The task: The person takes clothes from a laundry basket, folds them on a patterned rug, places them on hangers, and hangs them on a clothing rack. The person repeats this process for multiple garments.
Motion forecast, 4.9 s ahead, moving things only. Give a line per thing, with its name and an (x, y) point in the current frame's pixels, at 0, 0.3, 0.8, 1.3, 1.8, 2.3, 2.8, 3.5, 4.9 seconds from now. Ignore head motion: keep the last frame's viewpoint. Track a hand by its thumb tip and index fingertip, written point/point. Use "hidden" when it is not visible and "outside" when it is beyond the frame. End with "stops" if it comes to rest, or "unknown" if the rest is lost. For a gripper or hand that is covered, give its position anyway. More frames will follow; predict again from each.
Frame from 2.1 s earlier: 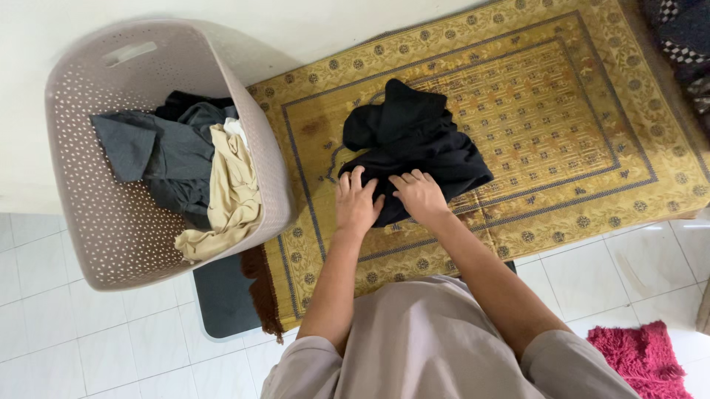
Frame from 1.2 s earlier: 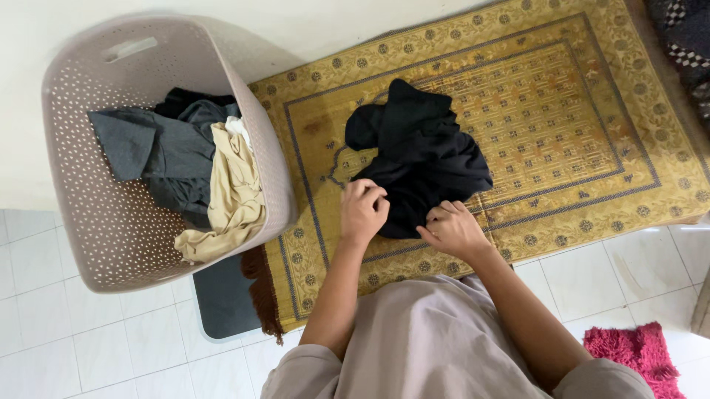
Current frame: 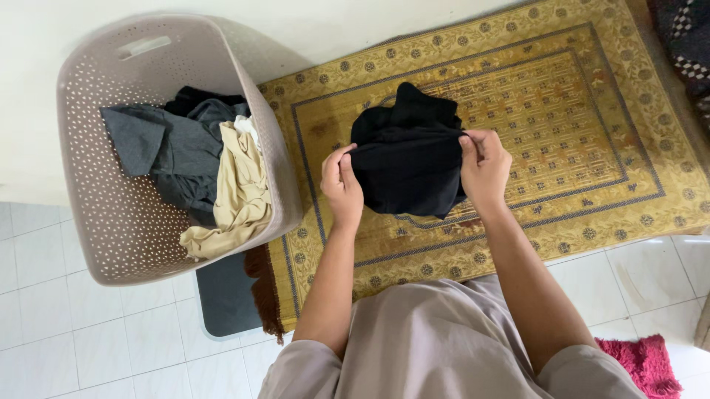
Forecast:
black garment: (408, 155) (415, 154) (416, 155) (418, 155) (422, 154) (424, 152) (416, 153) (418, 154) (447, 132)
left hand: (347, 155)/(352, 148) (403, 203)/(386, 215) (390, 220)/(382, 201) (370, 187)/(362, 175) (384, 189)/(384, 185) (395, 192)/(373, 179) (365, 205)/(359, 180) (342, 208)/(352, 191) (356, 174)/(359, 166)
right hand: (462, 137)/(466, 137) (455, 177)/(454, 172) (403, 229)/(401, 213) (420, 180)/(417, 179) (430, 162)/(423, 162) (430, 166)/(428, 165) (407, 207)/(398, 192) (399, 189)/(396, 183) (555, 101)/(548, 103)

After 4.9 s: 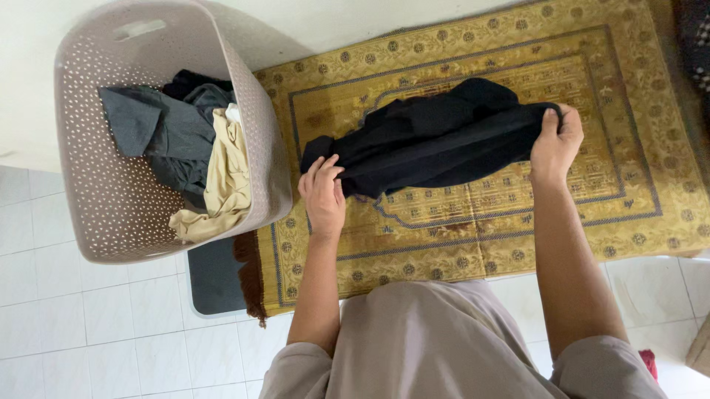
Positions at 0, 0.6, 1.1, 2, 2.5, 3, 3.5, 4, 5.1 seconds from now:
black garment: (433, 140) (442, 155) (450, 158) (453, 146) (469, 150) (472, 152) (484, 146) (465, 147) (476, 147)
left hand: (337, 177)/(339, 169) (420, 187)/(411, 161) (426, 149)/(419, 149) (343, 163)/(339, 161) (419, 165)/(428, 148) (429, 136)/(424, 134) (455, 126)/(446, 112) (449, 167)/(457, 149) (463, 148)/(463, 144)
right hand: (550, 112)/(544, 113) (479, 200)/(491, 183) (495, 172)/(496, 168) (571, 113)/(566, 112) (523, 136)/(522, 126) (511, 121)/(512, 117) (523, 96)/(530, 85) (492, 169)/(488, 149) (494, 154)/(503, 109)

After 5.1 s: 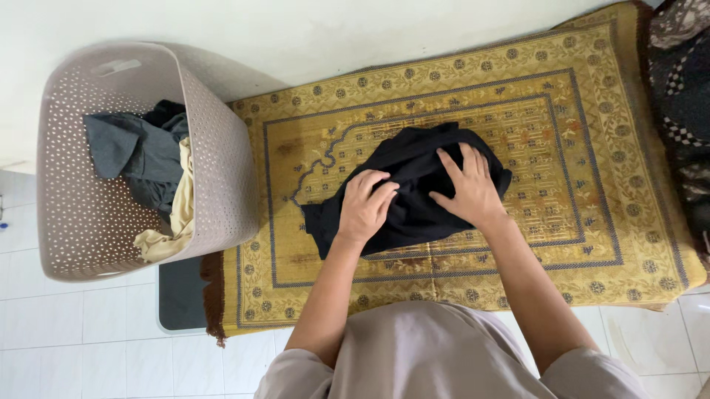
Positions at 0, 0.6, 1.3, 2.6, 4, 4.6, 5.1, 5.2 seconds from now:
black garment: (410, 188) (400, 186) (407, 189) (415, 189) (428, 195) (423, 203) (418, 214) (416, 213)
left hand: (393, 190)/(392, 186) (317, 169)/(328, 165) (348, 188)/(351, 172) (388, 173)/(383, 168) (400, 172)/(390, 166) (370, 184)/(368, 175) (366, 196)/(373, 183) (353, 198)/(361, 186)
right hand: (434, 194)/(440, 150) (424, 200)/(410, 187) (507, 162)/(507, 154) (472, 192)/(468, 176) (415, 226)/(415, 212) (426, 213)/(435, 210) (422, 188)/(427, 182) (430, 179)/(433, 175)

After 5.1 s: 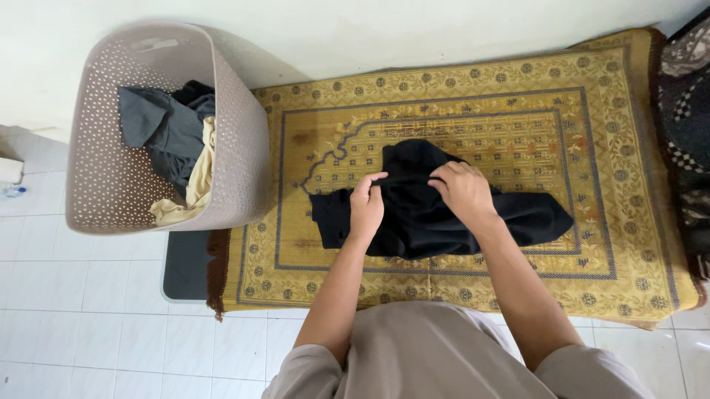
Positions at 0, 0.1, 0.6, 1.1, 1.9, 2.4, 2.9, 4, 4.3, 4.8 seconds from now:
black garment: (424, 205) (422, 205) (419, 208) (415, 214) (412, 208) (415, 208) (433, 205) (417, 90) (391, 154) (392, 159)
left hand: (375, 183)/(383, 172) (362, 185)/(371, 174) (361, 200)/(350, 193) (379, 186)/(382, 181) (362, 163)/(367, 157) (360, 169)/(363, 165) (372, 194)/(360, 170) (333, 135)/(334, 108) (347, 219)/(356, 211) (375, 193)/(368, 174)
right hand: (431, 180)/(436, 174) (439, 171)/(443, 168) (431, 180)/(434, 174) (433, 177)/(429, 173) (380, 200)/(393, 183) (432, 164)/(436, 162) (524, 182)/(522, 183) (475, 110)/(481, 91) (456, 224)/(454, 209) (434, 198)/(443, 184)

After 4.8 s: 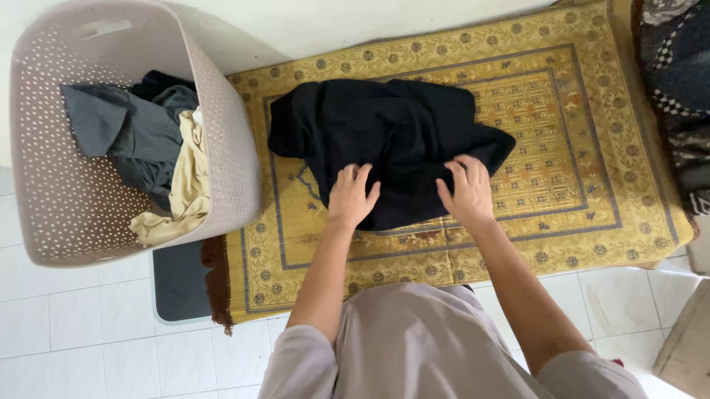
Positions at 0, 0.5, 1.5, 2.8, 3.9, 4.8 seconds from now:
black garment: (386, 146) (390, 148) (394, 155) (419, 144) stops
left hand: (378, 182)/(367, 164) (369, 174)/(366, 174) (377, 211)/(372, 212) (579, 286)/(582, 271) outside outside
right hand: (441, 180)/(450, 164) (478, 181)/(479, 179) (457, 218)/(450, 204) (656, 294)/(654, 288) outside outside

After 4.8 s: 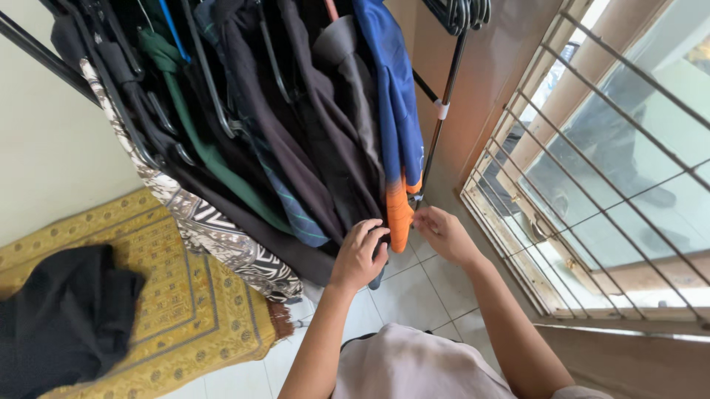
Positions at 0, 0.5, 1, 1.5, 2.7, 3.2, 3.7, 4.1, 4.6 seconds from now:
black plastic hanger: hidden hidden hidden outside outside outside outside (423, 11) (443, 75)
left hand: (385, 245)/(386, 230) (412, 184)/(412, 173) (433, 61)/(432, 12) (417, 59)/(416, 12) (415, 47)/outside (415, 49)/outside (412, 49)/outside (418, 68)/(412, 15) (409, 178)/(403, 143)
right hand: (416, 223)/(415, 219) (442, 160)/(444, 153) (469, 74)/(507, 27) (472, 49)/(491, 27) outside (472, 0)/(484, 8) (445, 31)/(460, 30) (425, 108)/(444, 99) (423, 166)/(429, 162)

